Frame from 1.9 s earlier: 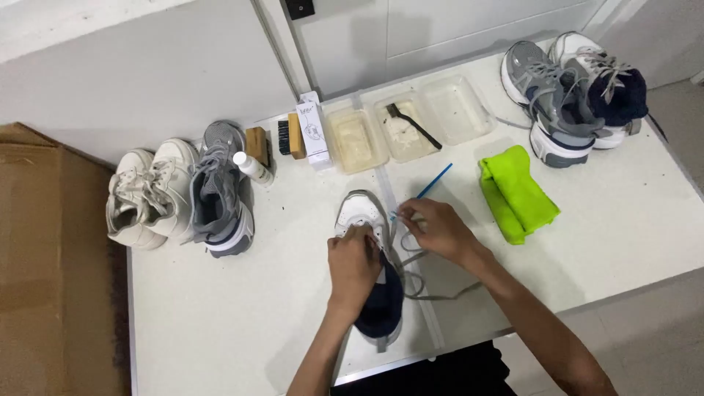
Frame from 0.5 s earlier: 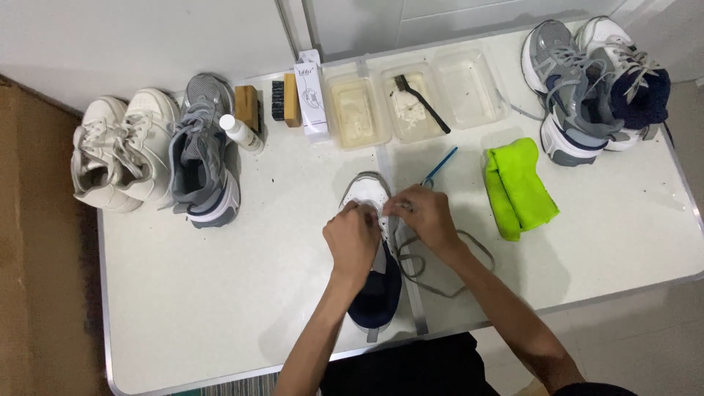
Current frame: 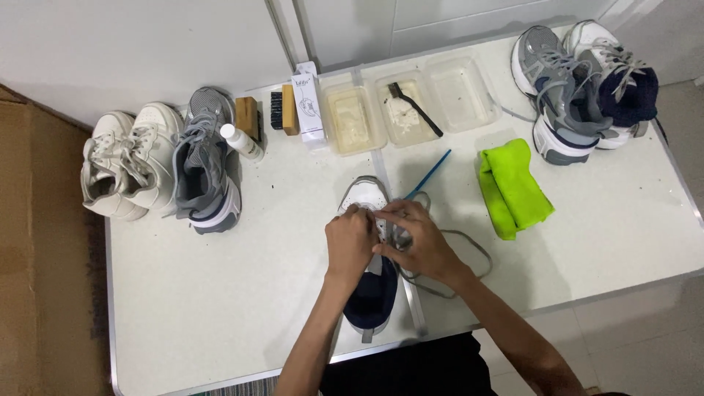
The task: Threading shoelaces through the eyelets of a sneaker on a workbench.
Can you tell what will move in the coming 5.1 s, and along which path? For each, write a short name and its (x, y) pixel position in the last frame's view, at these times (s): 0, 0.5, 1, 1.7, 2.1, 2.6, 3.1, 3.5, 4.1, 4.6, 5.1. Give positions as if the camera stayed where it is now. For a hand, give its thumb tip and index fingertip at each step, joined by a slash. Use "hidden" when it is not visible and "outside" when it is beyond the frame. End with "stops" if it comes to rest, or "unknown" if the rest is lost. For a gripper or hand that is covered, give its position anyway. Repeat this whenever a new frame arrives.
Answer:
white sneaker with navy lining: (368, 260) (368, 263) (377, 271) stops
loose gray shoelace: (442, 247) (443, 245) (448, 241) (449, 237) (375, 224) (446, 243) (395, 243) (438, 236) (370, 232) (401, 228) (419, 239)
left hand: (368, 225)/(367, 227) (367, 232)/(366, 229) (366, 222)/(361, 218) (375, 225)/(378, 226) (287, 208)/(294, 209) (348, 242)/(345, 247) (321, 233)/(325, 217) (369, 239)/(370, 240) (253, 206)/(256, 212) (330, 212)/(335, 211) (353, 230)/(372, 224)
right hand: (372, 247)/(376, 215) (376, 260)/(373, 203) (394, 247)/(379, 203) (400, 250)/(389, 199) (405, 250)/(387, 204) (394, 252)/(368, 231) (380, 248)/(370, 224) (392, 251)/(371, 225) (406, 231)/(392, 216) (405, 274)/(403, 272) (453, 217)/(450, 208)

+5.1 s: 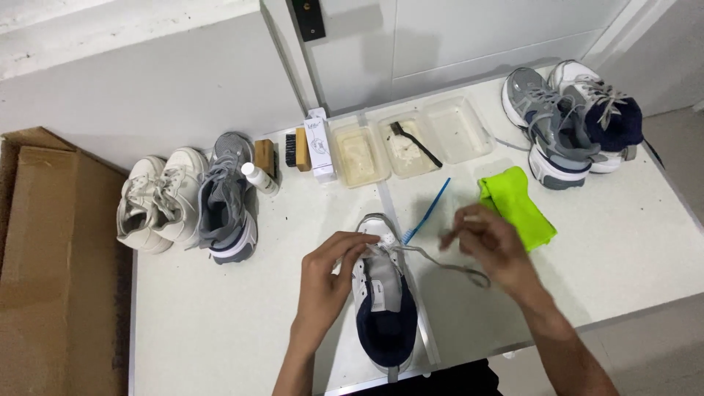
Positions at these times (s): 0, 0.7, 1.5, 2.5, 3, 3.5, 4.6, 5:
loose gray shoelace: (424, 254) (417, 221) (430, 229) (441, 229) (441, 226) (444, 225) (440, 230) (447, 226)
left hand: (361, 245)/(379, 240) (380, 210)/(382, 188) (355, 254)/(354, 247) (361, 261)/(361, 255) (359, 261)/(359, 259) (358, 261)/(358, 273) (359, 259)/(359, 254) (313, 229)/(324, 233)
right hand: (455, 235)/(452, 226) (426, 201)/(423, 193) (474, 179)/(458, 180) (370, 258)/(373, 258) (365, 256)/(367, 260) (367, 258)/(372, 264) (367, 263)/(367, 246) (372, 268)/(368, 239)

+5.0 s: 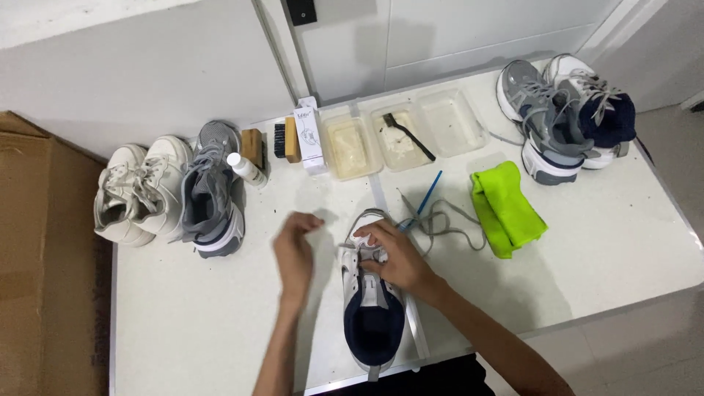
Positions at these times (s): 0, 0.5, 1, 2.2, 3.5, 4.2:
loose gray shoelace: (438, 223) (434, 225) (338, 248) (408, 214) (394, 225) (390, 233)
left hand: (301, 225)/(313, 230) (349, 257)/(346, 257) (121, 227)/(133, 215) (384, 221)/(390, 186) (382, 233)/(383, 216) (382, 235)/(366, 209)
right hand: (361, 265)/(358, 236) (362, 264)/(356, 237) (367, 258)/(358, 236) (395, 211)/(391, 206) (389, 202)/(389, 187) (395, 162)/(386, 163)

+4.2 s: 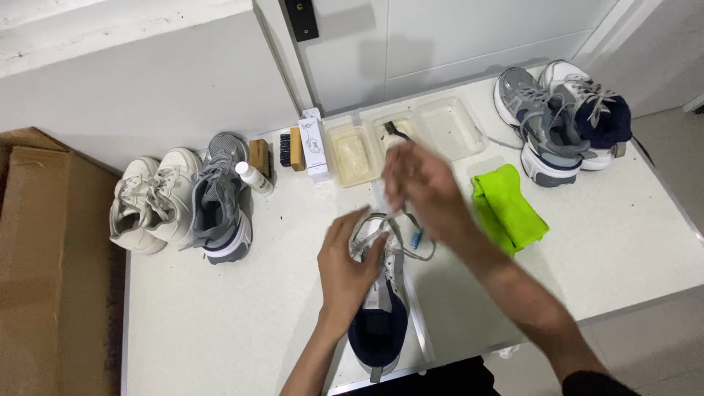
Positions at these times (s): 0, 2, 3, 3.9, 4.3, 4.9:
white sneaker with navy lining: (377, 296) (377, 296) (377, 296) (369, 282) (372, 261) (383, 261)
loose gray shoelace: (391, 231) (356, 223) (370, 224) (328, 237) stops
left hand: (384, 234)/(368, 209) (244, 221)/(220, 189) (312, 210)/(315, 206) (357, 274)/(348, 275) (355, 246)/(354, 259) (362, 247)/(354, 233)
right hand: (394, 163)/(386, 164) (617, 239)/(631, 212) (382, 212)/(376, 212) (356, 250)/(370, 252) (362, 236)/(363, 237) (362, 240)/(366, 241)

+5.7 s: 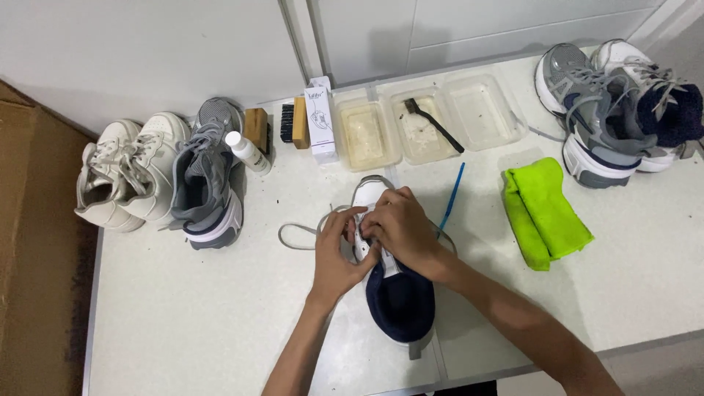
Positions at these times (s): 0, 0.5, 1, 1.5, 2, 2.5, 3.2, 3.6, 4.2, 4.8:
loose gray shoelace: (319, 231) (333, 225) (334, 222) (349, 217) (340, 218) (338, 218) (330, 227) (323, 242) (345, 241) (338, 260)
left hand: (378, 245)/(365, 210) (356, 236)/(353, 211) (365, 237)/(358, 230) (367, 233)/(366, 218) (367, 237)/(361, 223) (368, 236)/(363, 225) (262, 215)/(260, 234) (67, 303)/(78, 275) (353, 223)/(357, 224) (323, 305)/(326, 315)
right hand: (365, 231)/(367, 233) (357, 231)/(358, 220) (360, 230)/(367, 219) (378, 230)/(377, 216) (371, 233)/(383, 225) (369, 232)/(388, 220) (376, 237)/(373, 210) (374, 239)/(367, 216) (372, 242)/(369, 214) (372, 208)/(362, 214)

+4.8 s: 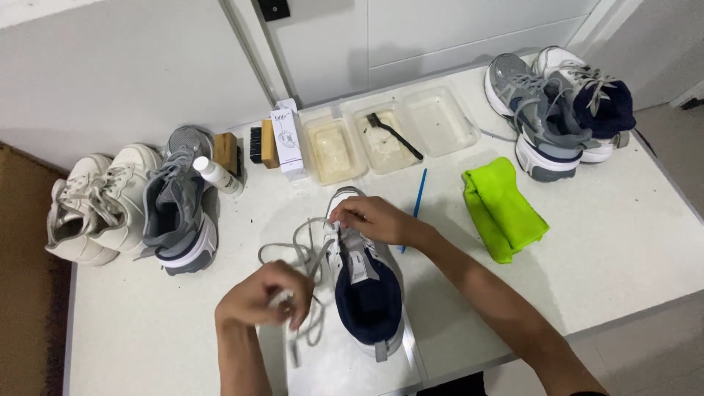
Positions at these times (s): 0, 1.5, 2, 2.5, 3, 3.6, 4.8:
loose gray shoelace: (305, 270) (313, 214) stops
left hand: (293, 314)/(295, 323) (349, 237)/(350, 236) (354, 241)/(359, 236) (359, 240)/(359, 239) (360, 239)/(360, 236) (360, 236)/(361, 229) (357, 235)/(357, 240)
right hand: (338, 218)/(330, 225) (359, 204)/(366, 229) (357, 202)/(365, 228) (364, 215)/(364, 229) (372, 225)/(360, 226) (374, 231)/(359, 221) (373, 237)/(362, 225)

